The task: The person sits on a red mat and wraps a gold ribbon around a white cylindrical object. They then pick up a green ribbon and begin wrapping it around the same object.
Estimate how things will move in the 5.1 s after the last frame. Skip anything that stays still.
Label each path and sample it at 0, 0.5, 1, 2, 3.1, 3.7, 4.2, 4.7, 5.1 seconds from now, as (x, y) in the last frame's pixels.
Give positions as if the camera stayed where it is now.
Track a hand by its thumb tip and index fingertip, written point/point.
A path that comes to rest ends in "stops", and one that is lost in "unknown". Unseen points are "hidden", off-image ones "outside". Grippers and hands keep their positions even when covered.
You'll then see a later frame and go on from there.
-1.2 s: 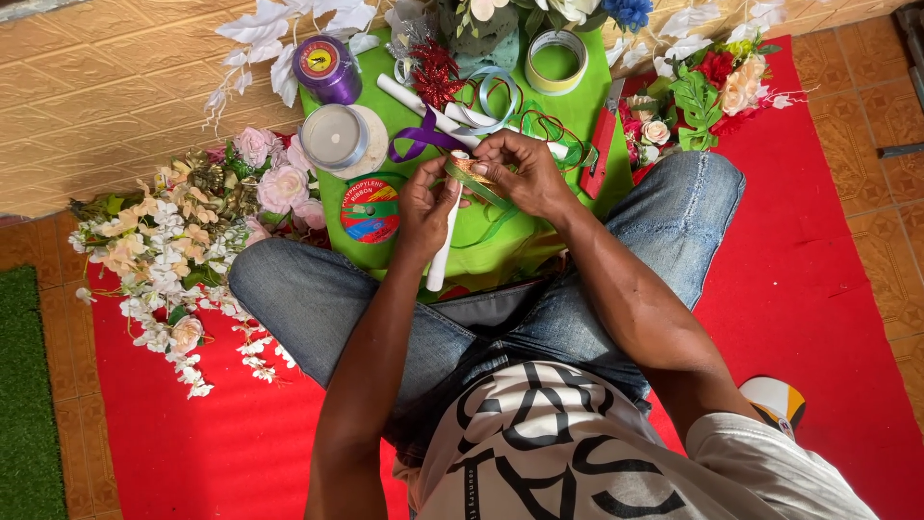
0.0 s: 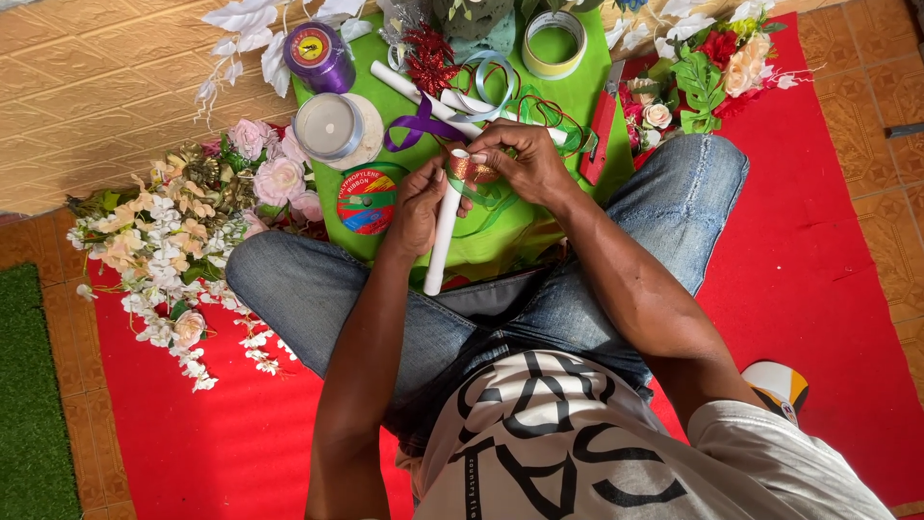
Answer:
gold glitter ribbon: (468, 169) (469, 168) (465, 168) (450, 155) (448, 151) (447, 157) (451, 165) (450, 162) (452, 157)
left hand: (442, 171)/(459, 160) (443, 177)/(458, 159) (453, 180)/(463, 151) (446, 173)/(446, 142) (441, 169)/(447, 143) (436, 171)/(452, 148) (440, 179)/(456, 157) (449, 177)/(455, 168) (446, 168)/(456, 166)
right hand: (471, 154)/(468, 152) (471, 154)/(466, 151) (471, 157)/(468, 144) (458, 180)/(463, 173) (471, 165)/(476, 169) (468, 162)/(470, 146) (460, 165)/(445, 145) (458, 163)/(446, 142) (465, 162)/(462, 146)

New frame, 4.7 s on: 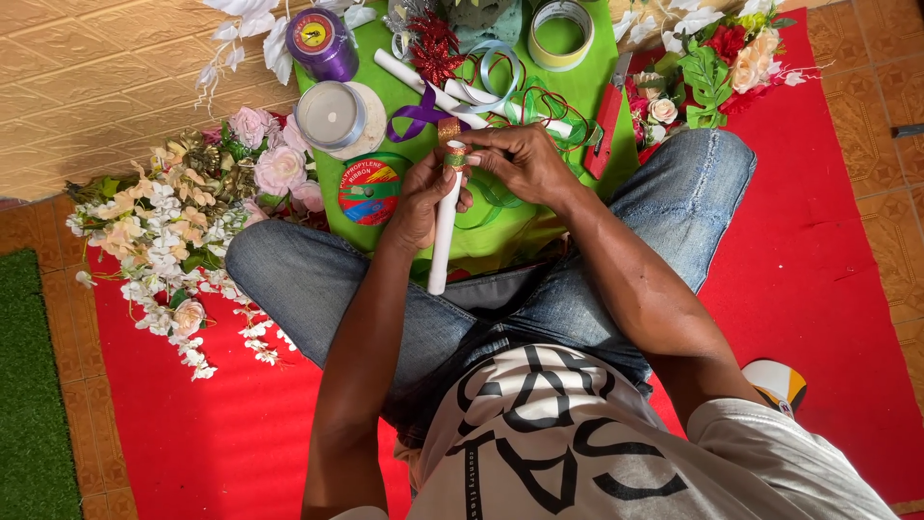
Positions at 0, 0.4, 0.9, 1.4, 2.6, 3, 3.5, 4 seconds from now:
left hand: (452, 168)/(458, 159) (449, 159)/(460, 158) (438, 157)/(450, 163) (447, 160)/(446, 160) (442, 157)/(448, 164) (439, 154)/(456, 168) (450, 157)/(458, 170) (423, 150)/(434, 163)
right hand: (462, 154)/(451, 132) (469, 153)/(466, 137) (470, 151)/(479, 153) (470, 154)/(479, 156) (472, 154)/(478, 158) (471, 151)/(477, 154) (471, 154)/(474, 154) (483, 137)/(487, 138)

